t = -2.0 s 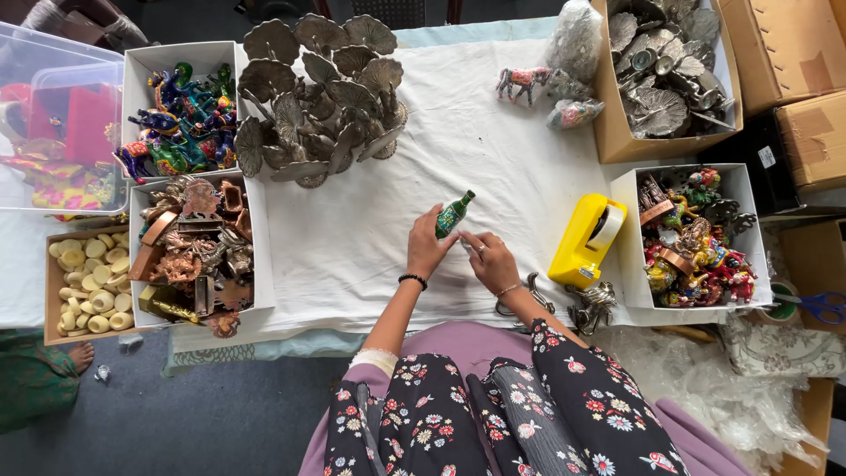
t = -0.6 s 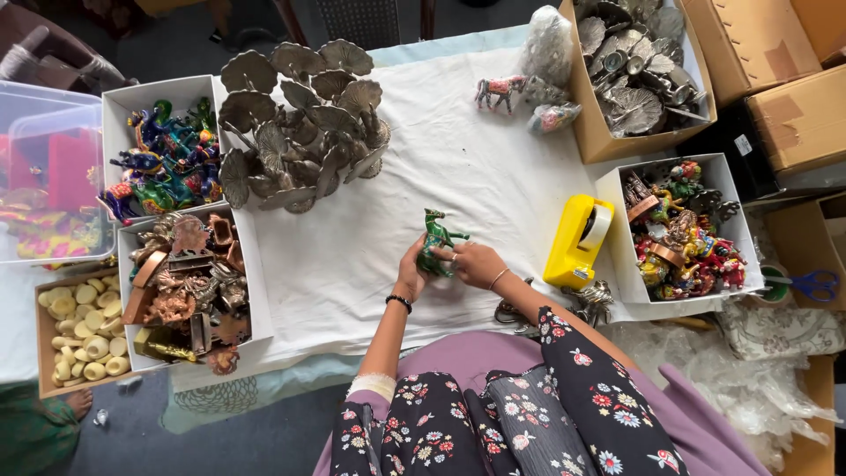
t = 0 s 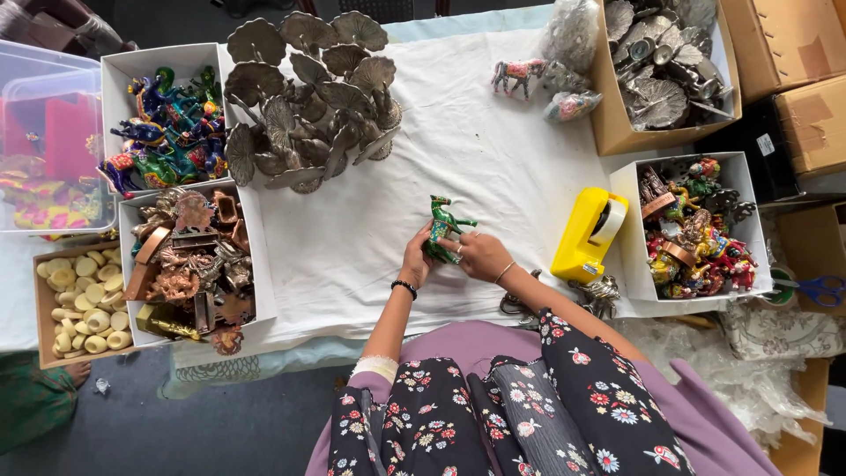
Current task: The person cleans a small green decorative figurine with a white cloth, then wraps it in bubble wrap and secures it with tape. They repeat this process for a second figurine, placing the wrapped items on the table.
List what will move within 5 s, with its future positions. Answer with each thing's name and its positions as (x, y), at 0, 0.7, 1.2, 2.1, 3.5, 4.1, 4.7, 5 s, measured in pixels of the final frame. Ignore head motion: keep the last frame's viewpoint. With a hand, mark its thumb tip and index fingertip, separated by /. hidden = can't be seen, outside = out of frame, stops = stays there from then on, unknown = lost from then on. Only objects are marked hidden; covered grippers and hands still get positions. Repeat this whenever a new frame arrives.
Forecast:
green horse figurine: (443, 230) (442, 230) (433, 210) (441, 203) (446, 220) (440, 238) (435, 246) (435, 248)
small white cloth: (452, 246) (459, 220) (416, 226) (425, 204) hidden (458, 206) (476, 200) (463, 210)
left hand: (426, 232)/(436, 217) (430, 229)/(437, 219) (421, 226)/(429, 221) (438, 230)/(436, 207) (444, 219)/(437, 205) (417, 220)/(432, 231) (416, 225)/(438, 233) (415, 227)/(438, 234)
right hand: (462, 257)/(437, 241) (465, 232)/(454, 230) (431, 240)/(436, 235) (431, 195)/(438, 185) (433, 216)/(432, 221) (460, 207)/(458, 218) (470, 209)/(485, 191) (464, 217)/(466, 204)

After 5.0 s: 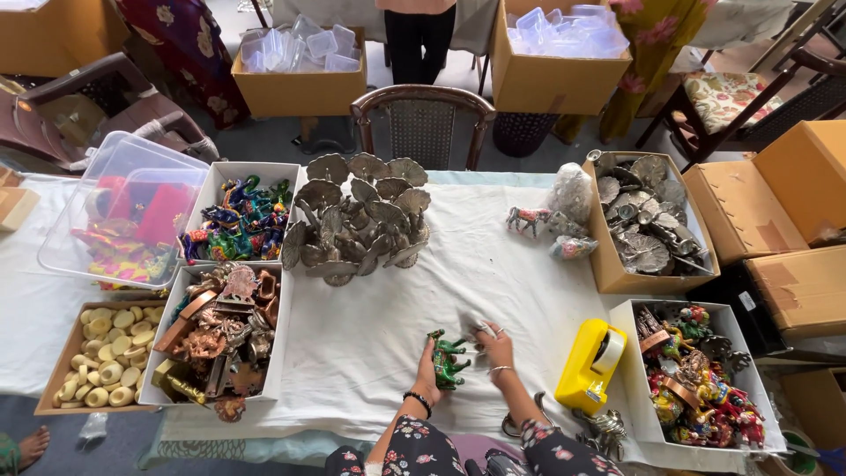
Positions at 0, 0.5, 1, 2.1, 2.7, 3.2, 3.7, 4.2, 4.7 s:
green horse figurine: (446, 360) (445, 361) (446, 365) (446, 348) (448, 342) (447, 342) (452, 349) stops
small white cloth: (475, 328) (458, 340) (448, 340) (458, 330) (465, 337) (464, 332) (468, 343) (473, 355) (485, 372)
right hand: (475, 334)/(477, 323) (466, 357)/(461, 343) (462, 352)/(461, 350) (460, 332)/(461, 321) (461, 350)/(460, 349) (436, 362)/(443, 342) (448, 358)/(456, 351) (465, 369)/(466, 363) (474, 370)/(478, 377)

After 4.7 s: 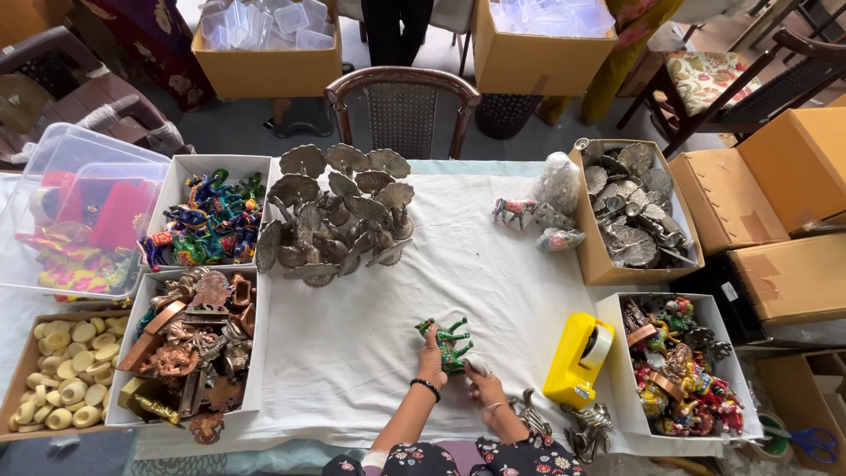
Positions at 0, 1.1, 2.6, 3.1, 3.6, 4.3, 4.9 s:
small white cloth: (476, 364) (444, 320) (454, 323) (442, 333) hidden hidden hidden
left hand: (431, 323)/(447, 332) (432, 324)/(444, 333) (435, 327)/(448, 327) (399, 332)/(439, 333) (420, 332)/(441, 330) (429, 328)/(433, 327) (420, 330)/(421, 324)
right hand: (466, 363)/(469, 369) (435, 325)/(443, 319) (434, 352)/(441, 323) (426, 351)/(435, 322) (456, 340)/(454, 314) (459, 334)/(465, 307) (413, 327)/(415, 302)

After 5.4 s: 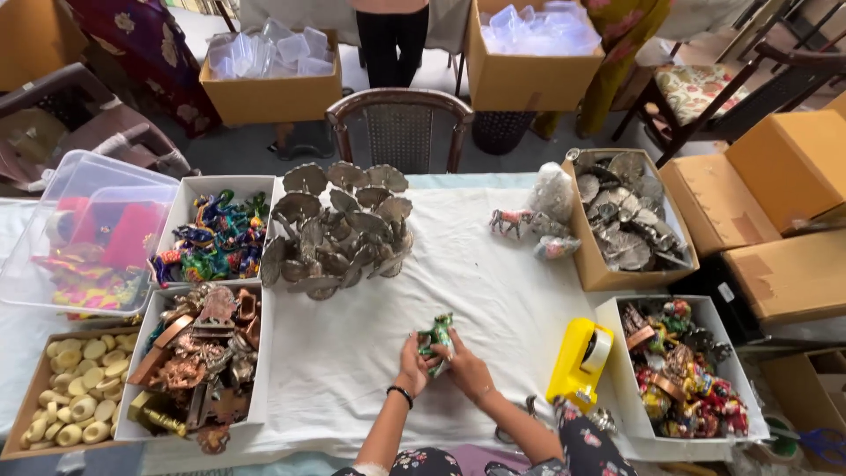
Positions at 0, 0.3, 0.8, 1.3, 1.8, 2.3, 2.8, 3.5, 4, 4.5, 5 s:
green horse figurine: (436, 342) (456, 317) (451, 330) (438, 341) (452, 344) (452, 337) (446, 333) (434, 349) (440, 357) (433, 338) (433, 337)
small white cloth: (443, 352) (472, 328) hidden hidden hidden hidden hidden (447, 340) (446, 337) (444, 334) (443, 331)
left hand: (416, 333)/(429, 333) (395, 330)/(431, 323) (433, 334)/(441, 329) (436, 341)/(442, 333) (427, 333)/(444, 338) (432, 334)/(434, 329) (438, 340)/(444, 338) (418, 329)/(440, 334) (419, 340)/(442, 343) (408, 331)/(427, 326) (409, 317)/(425, 315)
right hand: (451, 369)/(433, 344) (453, 337)/(457, 314) (436, 348)/(444, 326) (438, 322)/(441, 304) (460, 358)/(446, 326) (454, 339)/(466, 330) (435, 364)/(436, 313) (432, 341)/(440, 339) (464, 337)/(473, 310) (428, 368)/(416, 318) (438, 333)/(447, 317)

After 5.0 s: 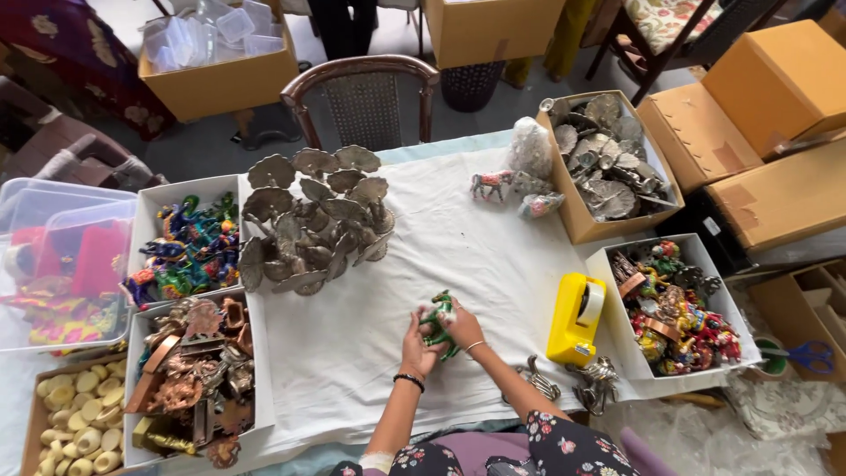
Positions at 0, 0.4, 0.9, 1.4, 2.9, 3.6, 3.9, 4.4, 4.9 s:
green horse figurine: (438, 325) (450, 325) (428, 282) (461, 309) (464, 318) (457, 289) (472, 291) (453, 312) (466, 329)
small white cloth: (447, 317) (447, 319) (448, 322) hidden (475, 285) (499, 299) (511, 305) (527, 314) (495, 289)
left hand: (411, 311)/(426, 305) (426, 300)/(446, 300) (382, 267)/(403, 267) (426, 273)/(449, 284) (437, 281)/(440, 292) (420, 279)/(437, 286) (435, 269)/(442, 276) (416, 293)/(428, 302) (428, 308)/(442, 317)
right hand: (443, 321)/(449, 303) (440, 305)/(452, 298) (448, 307)/(446, 296) (445, 292)/(445, 277) (460, 283)/(463, 284) (462, 293)/(466, 285) (470, 303)/(457, 293) (527, 286)/(517, 295) (491, 300)/(496, 282)

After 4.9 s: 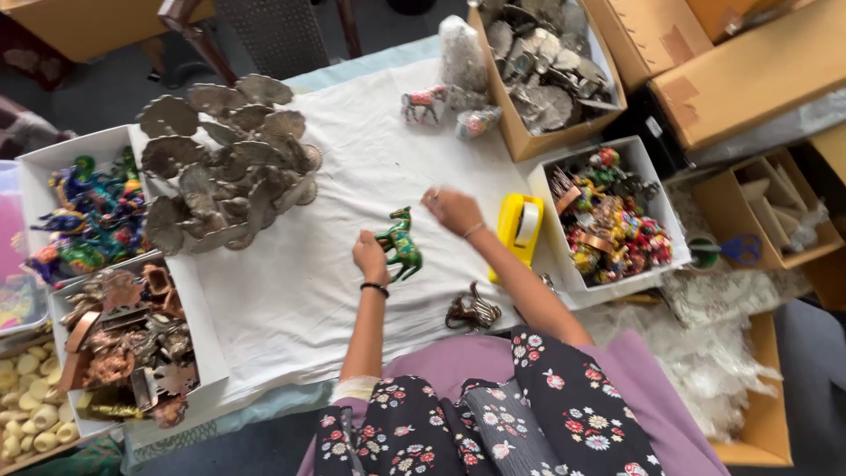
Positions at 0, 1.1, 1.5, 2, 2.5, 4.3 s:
green horse figurine: (402, 245) (385, 225) (377, 222) stops
small white cloth: (432, 198) (483, 186) stops
small bubble wrap sheet: hidden hidden (636, 302) (437, 179) (285, 238) (359, 179)
crumpled bunch of bubble wrap: hidden (669, 342) (726, 283) (525, 156) (477, 122) hidden
left hand: (360, 229)/(376, 236) (367, 215)/(342, 200) (465, 184)/(470, 182) (414, 176)/(447, 170) (301, 232)/(320, 231) (363, 203)/(363, 211)
right hand: (422, 212)/(427, 192) (688, 354)/(680, 336) (802, 308)/(805, 290) (593, 165)/(574, 143) (528, 142)/(532, 124) (628, 378)/(624, 360)

